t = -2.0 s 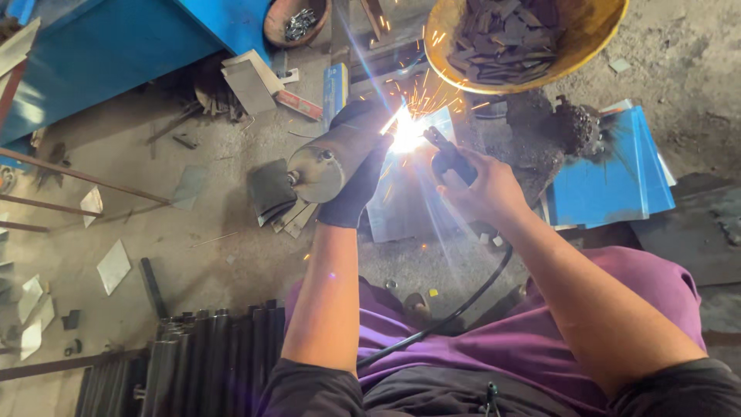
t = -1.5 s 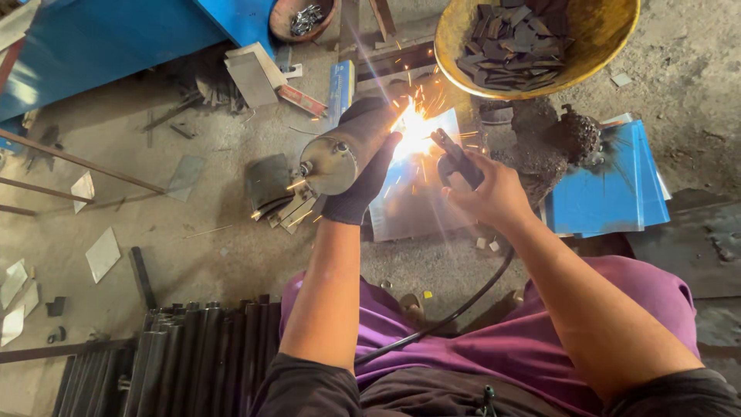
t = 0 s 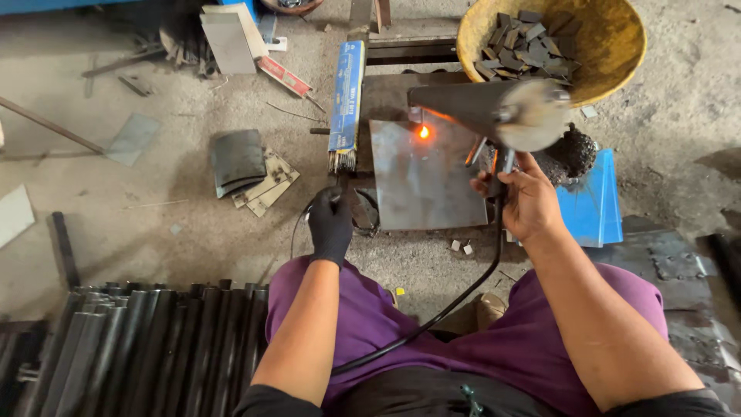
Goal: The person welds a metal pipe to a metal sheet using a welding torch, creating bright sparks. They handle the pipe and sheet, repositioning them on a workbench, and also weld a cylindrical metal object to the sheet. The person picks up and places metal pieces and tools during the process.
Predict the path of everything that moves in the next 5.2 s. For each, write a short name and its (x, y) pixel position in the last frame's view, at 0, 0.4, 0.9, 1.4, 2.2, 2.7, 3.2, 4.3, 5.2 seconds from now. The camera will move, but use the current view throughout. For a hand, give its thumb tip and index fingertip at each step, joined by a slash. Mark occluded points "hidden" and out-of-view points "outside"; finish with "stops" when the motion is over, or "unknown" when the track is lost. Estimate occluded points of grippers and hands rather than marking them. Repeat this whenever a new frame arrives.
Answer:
black welding torch with cable: (498, 164) (440, 174) (400, 168) (399, 166) (405, 165) (410, 169) (411, 169) (412, 169) (413, 187)
left hand: (344, 197)/(341, 191) (372, 208)/(367, 195) (395, 234)/(396, 233) (395, 233)/(395, 234) (394, 235)/(394, 233) (394, 234)/(395, 232) (384, 221)/(388, 219) (389, 224)/(388, 213) (389, 230)/(386, 222)
right hand: (506, 175)/(508, 139) (452, 203)/(454, 170) (406, 192)/(404, 166) (405, 189)/(402, 165) (411, 188)/(408, 165) (415, 194)/(416, 168) (412, 193)/(415, 167) (417, 197)/(416, 170) (408, 183)/(411, 169)

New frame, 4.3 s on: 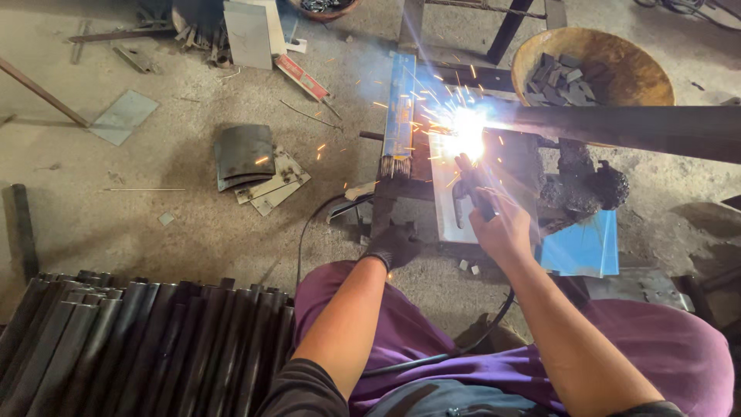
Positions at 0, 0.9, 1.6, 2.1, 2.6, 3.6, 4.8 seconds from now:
black welding torch with cable: (475, 189) (479, 205) (485, 209) (525, 223) (613, 232) (488, 178) (489, 179)
left hand: (419, 241)/(415, 231) (421, 246)/(414, 239) (417, 253)/(407, 250) (417, 242)/(412, 237) (431, 247)/(422, 244) (440, 249)/(430, 238) (432, 252)/(429, 245)
right hand: (476, 215)/(477, 190) (479, 200)/(476, 189) (490, 211)/(487, 201) (541, 248)/(547, 220) (627, 261)/(629, 231) (506, 203)/(502, 179) (505, 202)/(502, 179)

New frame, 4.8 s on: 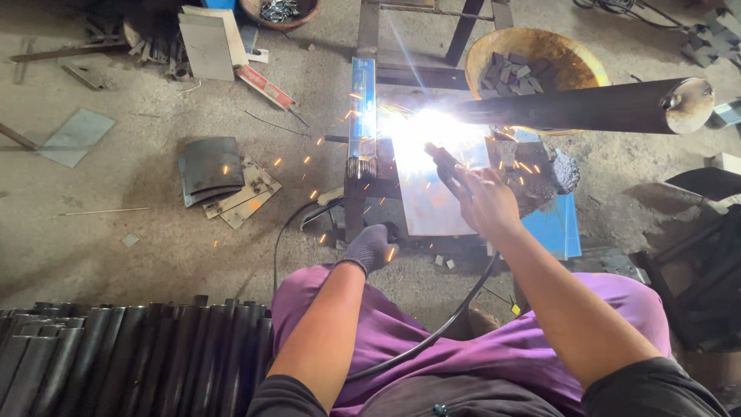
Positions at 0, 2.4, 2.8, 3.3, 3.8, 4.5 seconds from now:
capped steel pipe: (579, 109) outside outside outside stops
gray square metal sheet: (442, 183) (627, 261) outside hidden hidden hidden
black welding torch with cable: (447, 169) (650, 411) (666, 382) stops
left hand: (400, 243)/(398, 238) outside outside (499, 248)/(496, 233) (440, 242)/(435, 232) (452, 247)/(442, 240)
right hand: (462, 189)/(458, 168) outside outside (634, 292)/(628, 295) (449, 370)/(434, 364) (448, 375)/(433, 367)

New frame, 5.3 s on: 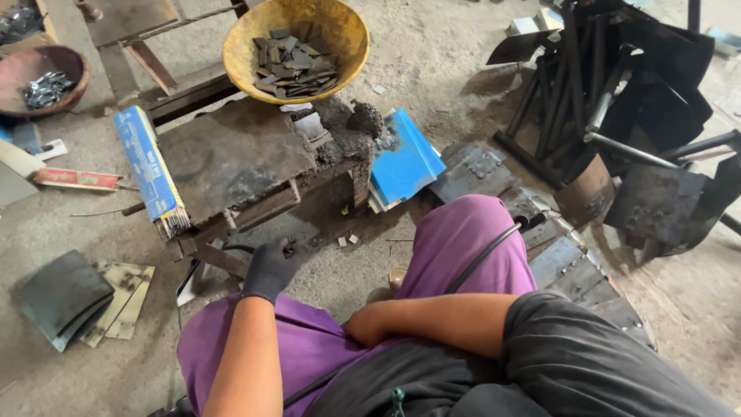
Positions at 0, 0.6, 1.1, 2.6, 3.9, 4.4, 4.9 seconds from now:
rust-streaked curved metal sheet: hidden hidden (531, 217) (509, 200) (222, 163) (210, 188) (210, 182)
left hand: (305, 247)/(295, 243) (299, 243)/(286, 237) (305, 236)/(296, 229) (328, 221)/(317, 215) (204, 224)/(208, 213) (218, 223)/(218, 216) (214, 228)/(215, 210)
right hand: (363, 344)/(354, 337) (403, 217)/(402, 211) (589, 229)/(587, 231) (508, 227)/(505, 228) (369, 221)/(363, 209) (364, 245)/(357, 227) (369, 251)/(361, 238)

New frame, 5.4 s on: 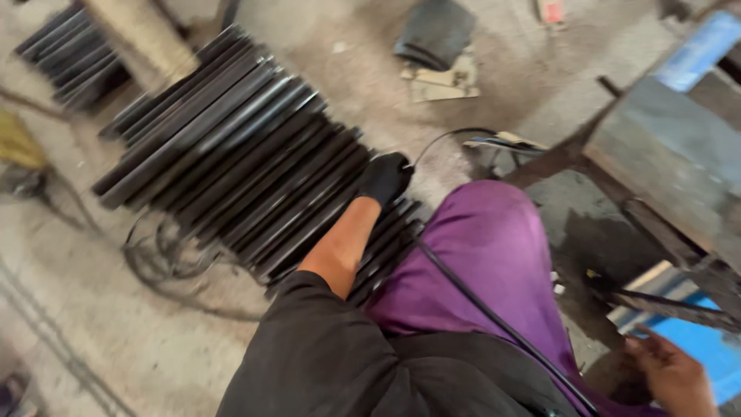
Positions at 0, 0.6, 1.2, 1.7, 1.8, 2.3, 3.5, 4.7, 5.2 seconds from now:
long dark steel pipe: hidden hidden hidden hidden hidden (368, 256) (368, 219) outside outside
left hand: (413, 169)/(409, 164) (320, 231)/(317, 229) (416, 206)/(417, 204) (421, 202)/(420, 194) (418, 197)/(419, 191) (415, 196)/(416, 196) (391, 239)/(384, 238) (444, 92)/(431, 52) (529, 105)/(506, 31)
right hand: (632, 342)/(636, 336) (453, 192)/(451, 171) (444, 175)/(440, 158) (448, 175)/(443, 158) (447, 177)/(442, 160) (446, 178)/(443, 161) (497, 229)/(499, 209) unknown

